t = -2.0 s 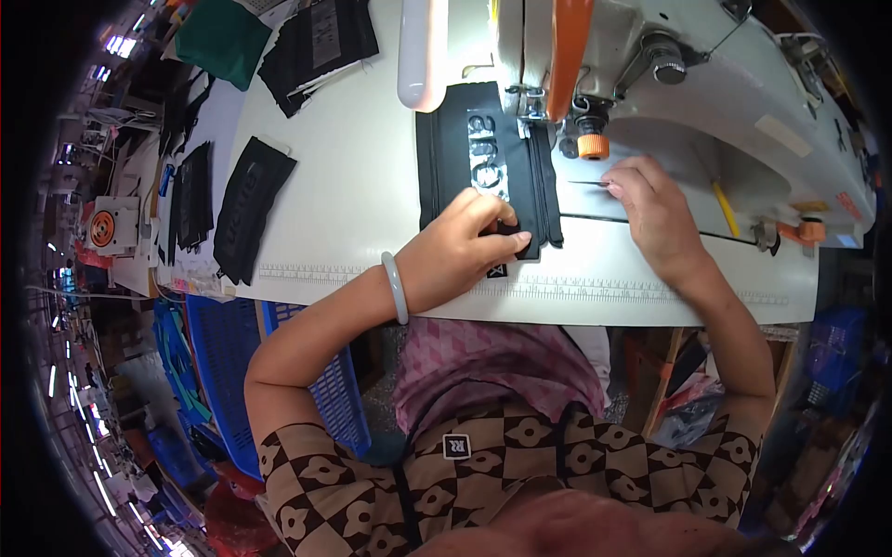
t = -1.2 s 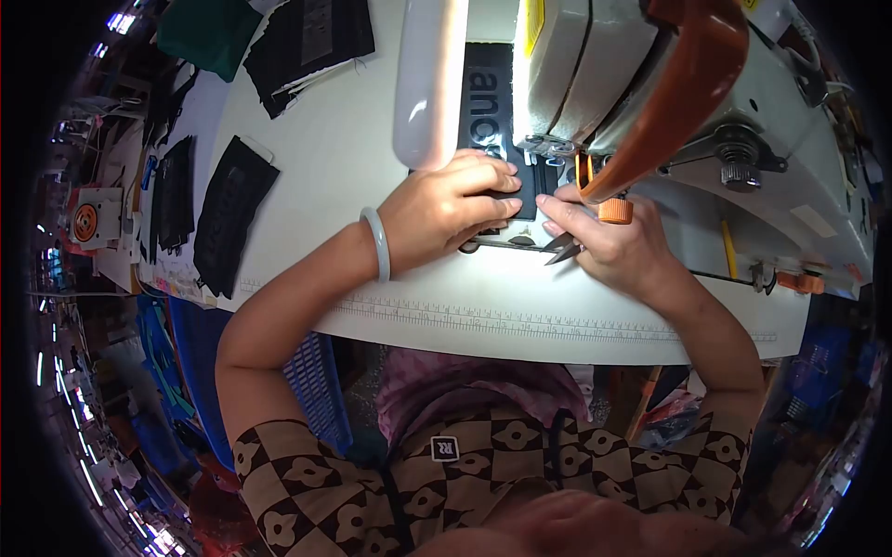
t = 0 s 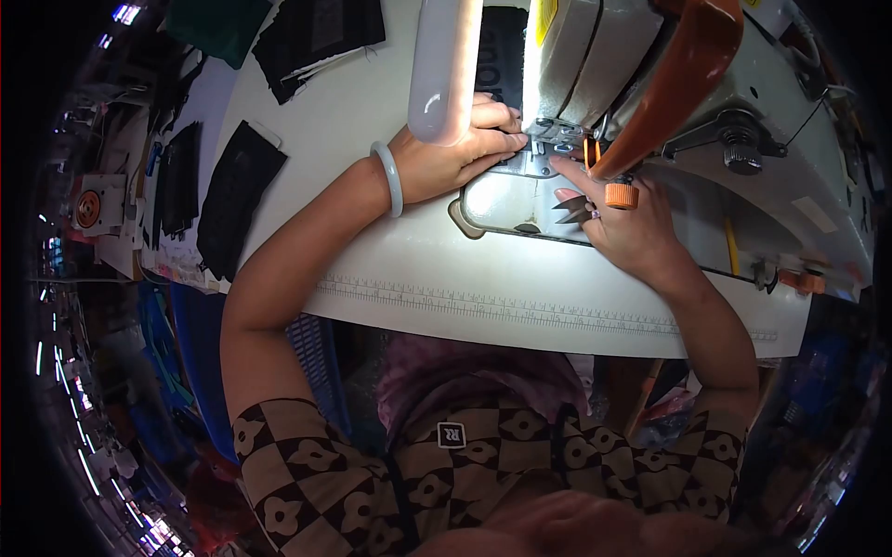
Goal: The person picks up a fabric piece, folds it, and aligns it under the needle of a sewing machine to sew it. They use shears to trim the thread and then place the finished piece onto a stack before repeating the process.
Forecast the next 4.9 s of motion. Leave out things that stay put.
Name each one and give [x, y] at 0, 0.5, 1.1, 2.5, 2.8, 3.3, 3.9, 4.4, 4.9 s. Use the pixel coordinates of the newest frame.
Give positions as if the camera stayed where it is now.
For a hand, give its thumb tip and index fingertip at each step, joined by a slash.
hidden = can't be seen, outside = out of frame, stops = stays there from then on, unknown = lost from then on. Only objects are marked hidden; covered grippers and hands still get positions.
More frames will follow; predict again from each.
black fabric panel with glossy logo: [492, 77] [431, 186] [434, 177] [417, 129] [457, 232] [490, 237] [494, 192] [495, 108] [486, 76]
thread snips: [576, 210] [574, 215] [573, 259] [579, 214] [580, 219] [578, 244] [577, 259] [573, 234] [577, 212]
left hand: [505, 160]/[517, 148] [516, 200]/[540, 177] [506, 222]/[528, 195] [506, 160]/[516, 146] [501, 179]/[512, 163] [511, 194]/[525, 160] [514, 274]/[524, 211] [513, 169]/[517, 120] [507, 142]/[506, 101]
right hand: [591, 203]/[556, 161] [595, 200]/[556, 165] [577, 233]/[548, 219] [582, 193]/[561, 167] [593, 202]/[558, 175] [591, 213]/[556, 199] [584, 228]/[560, 216] [591, 208]/[551, 185] [609, 207]/[559, 159]

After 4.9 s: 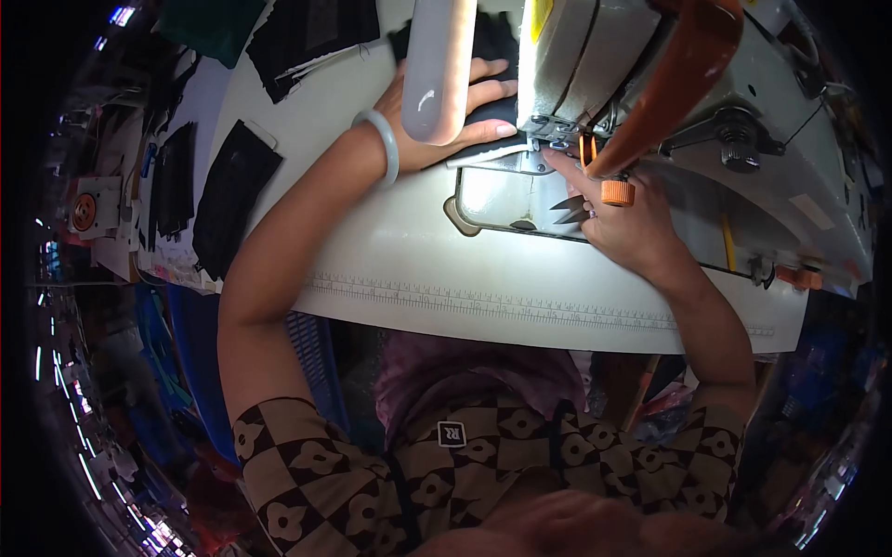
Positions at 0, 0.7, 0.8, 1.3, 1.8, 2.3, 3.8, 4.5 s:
black fabric panel with glossy logo: [481, 72] [437, 142] [437, 123] [473, 81] [462, 26] [495, 59] stops
black fabric panel with glossy logo: [231, 195] [231, 195] [231, 195] [231, 195] [231, 195] [231, 208] [494, 375] [493, 381]
thread snips: [573, 209] [570, 231] [568, 229] hidden hidden hidden [548, 392] [523, 400]
left hand: [502, 139]/[501, 98] [507, 169]/[510, 137] [505, 151]/[509, 121] [507, 117]/[513, 94] [509, 96]/[519, 78] [226, 164]/[214, 153] [472, 374]/[474, 368] [468, 386]/[472, 381]
right hand: [604, 204]/[554, 156] [582, 210]/[543, 186] [581, 209]/[546, 184] unknown

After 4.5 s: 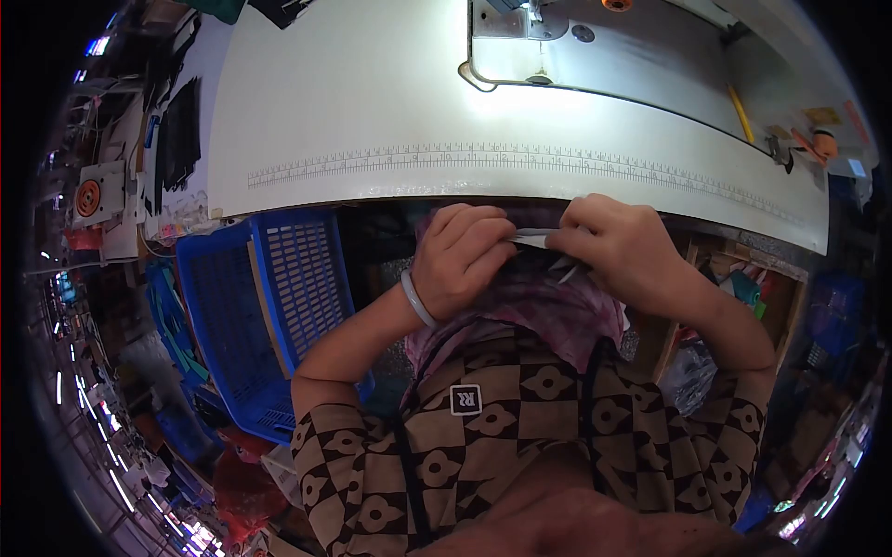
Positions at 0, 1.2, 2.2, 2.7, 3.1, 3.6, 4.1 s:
black fabric panel with glossy logo: [530, 260] [535, 277] [543, 263] [509, 166] [502, 145] [499, 135] [499, 123]
thread snips: [569, 267] [556, 300] [594, 255] [587, 71] [567, 113] [582, 85] [589, 79]
left hand: [503, 260]/[508, 248] [503, 278]/[521, 267] [522, 261]/[520, 247] [514, 105]/[486, 89] [506, 79]/[489, 48] [520, 94]/[541, 45] [524, 77]/[536, 41]
right hand: [582, 253]/[561, 239] [571, 282]/[555, 267] [575, 254]/[571, 240] [543, 92]/[538, 48] [551, 123]/[540, 75] [590, 64]/[560, 47] [593, 61]/[558, 42]

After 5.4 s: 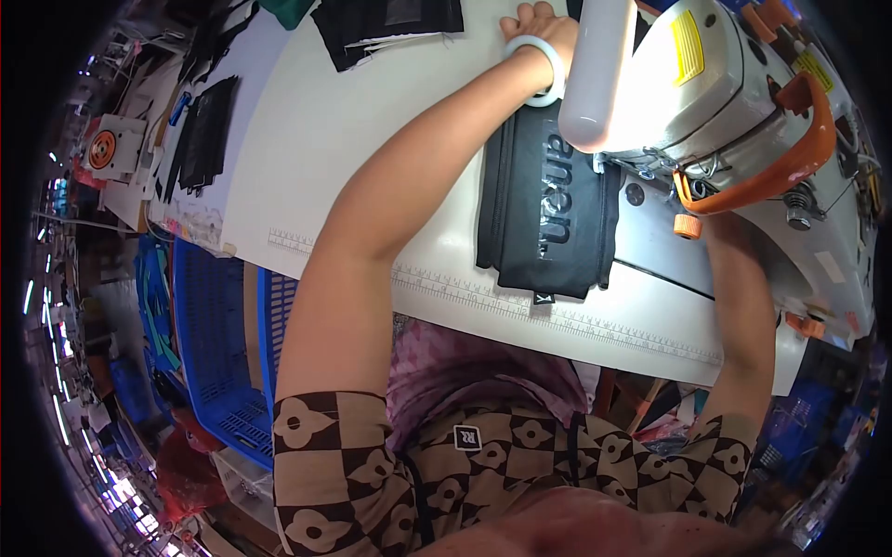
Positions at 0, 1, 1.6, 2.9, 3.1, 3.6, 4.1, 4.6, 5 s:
black fabric panel with glossy logo: [574, 11] outside stops
black fabric panel with glossy logo: [552, 202] [540, 191] [541, 160] [480, 190] [480, 188] [483, 180] [478, 179] [483, 176] [490, 136]
thread snips: hidden [621, 324] [621, 289] [626, 236] [626, 236] [609, 271] [627, 247] [621, 268] [630, 228]
left hand: [586, 56]/[558, 17] [551, 294]/[570, 281] [556, 255]/[576, 245] [569, 205]/[587, 189] [571, 204]/[596, 184] [556, 248]/[589, 214] [550, 239]/[583, 222] [555, 232]/[581, 220] [553, 185]/[582, 173]
right hand: [675, 162]/[677, 146] [608, 296]/[602, 283] [619, 263]/[607, 247] [633, 218]/[603, 184] [636, 219]/[604, 187] [614, 232]/[604, 217] [633, 226]/[621, 209] [626, 242]/[608, 226] [636, 223]/[618, 197]

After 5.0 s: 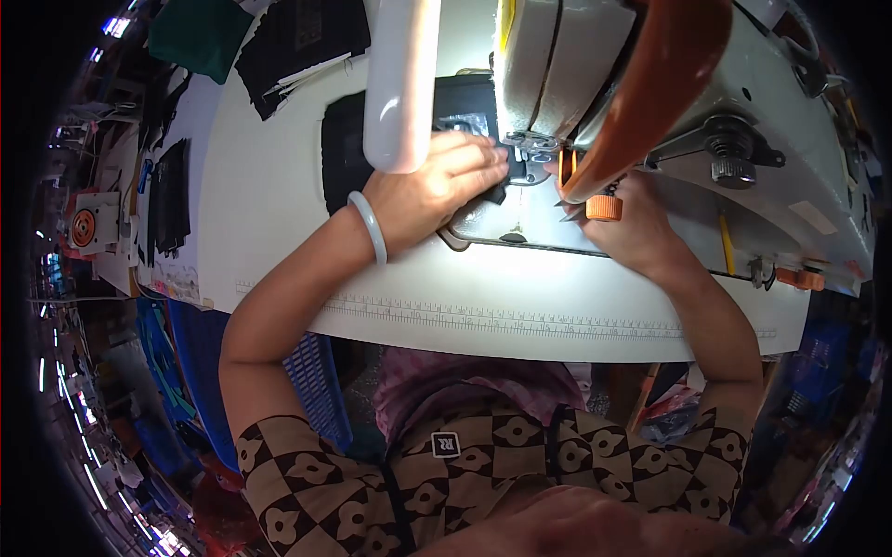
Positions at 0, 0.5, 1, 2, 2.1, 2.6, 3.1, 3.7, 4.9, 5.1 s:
black fabric panel with glossy logo: [421, 143] [414, 130] [440, 221] [474, 228] [476, 213] [476, 134] [474, 87] [411, 182] [465, 84] [462, 28]
thread snips: [574, 210] [573, 201] [571, 213] [560, 245] [567, 246] [566, 253] [567, 211] [564, 245] hidden hidden
left hand: [471, 187]/[500, 166] [468, 171]/[496, 152] [473, 206]/[488, 181] [495, 303]/[507, 245] [499, 289]/[509, 227] [503, 194]/[498, 141] [503, 141]/[502, 95] [496, 203]/[502, 168] [506, 123]/[514, 99] [516, 96]/[531, 70]
right hand: [582, 203]/[554, 179] [573, 198]/[554, 170] [573, 200]/[545, 171] [568, 221]/[541, 208] [569, 221]/[545, 207] [570, 224]/[539, 212] [596, 204]/[542, 153] [577, 223]/[528, 199] unknown

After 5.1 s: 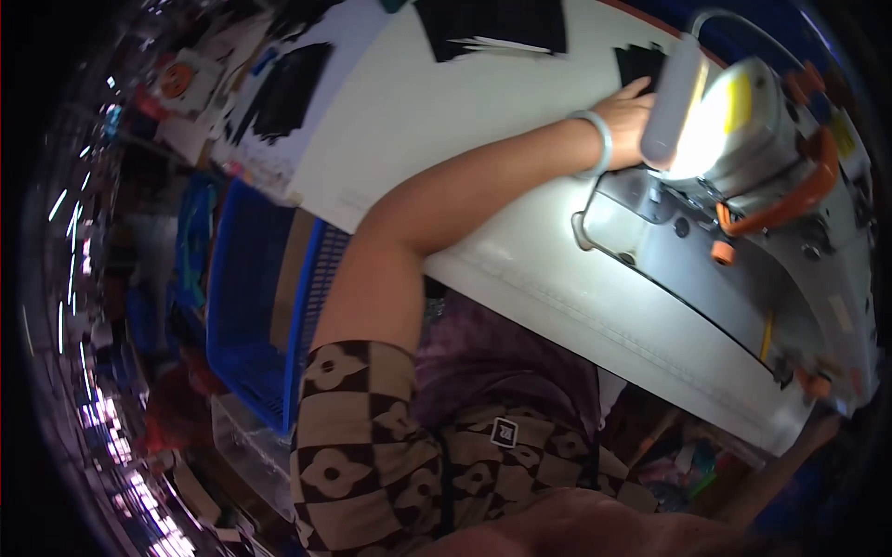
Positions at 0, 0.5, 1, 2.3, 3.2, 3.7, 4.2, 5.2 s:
black fabric panel with glossy logo: [641, 77] [639, 100] [639, 100] [639, 100] [639, 100] [639, 100] hidden hidden
thread snips: hidden hidden [738, 369] [646, 280] [593, 406] [601, 409] [567, 408] [564, 419]
stack of black fabric panels: [288, 91] [289, 82] [379, 111] [382, 126] stops
black fabric panel with glossy logo: hidden hidden hidden [547, 288] [557, 383] [556, 387] [551, 389] [544, 413]
left hand: [664, 150]/[680, 135] [307, 94]/[294, 81] [346, 136]/[340, 130] [501, 273]/[511, 232] [534, 372]/[550, 356] [538, 375]/[546, 366] [528, 379]/[532, 381] [528, 409]/[528, 404]
right hand: [852, 400]/[849, 390] [824, 416]/[829, 400] [733, 330]/[730, 314] [596, 273]/[595, 261] [580, 387]/[593, 369] [588, 392]/[584, 380] [584, 398]/[577, 385] [565, 421]/[562, 408]

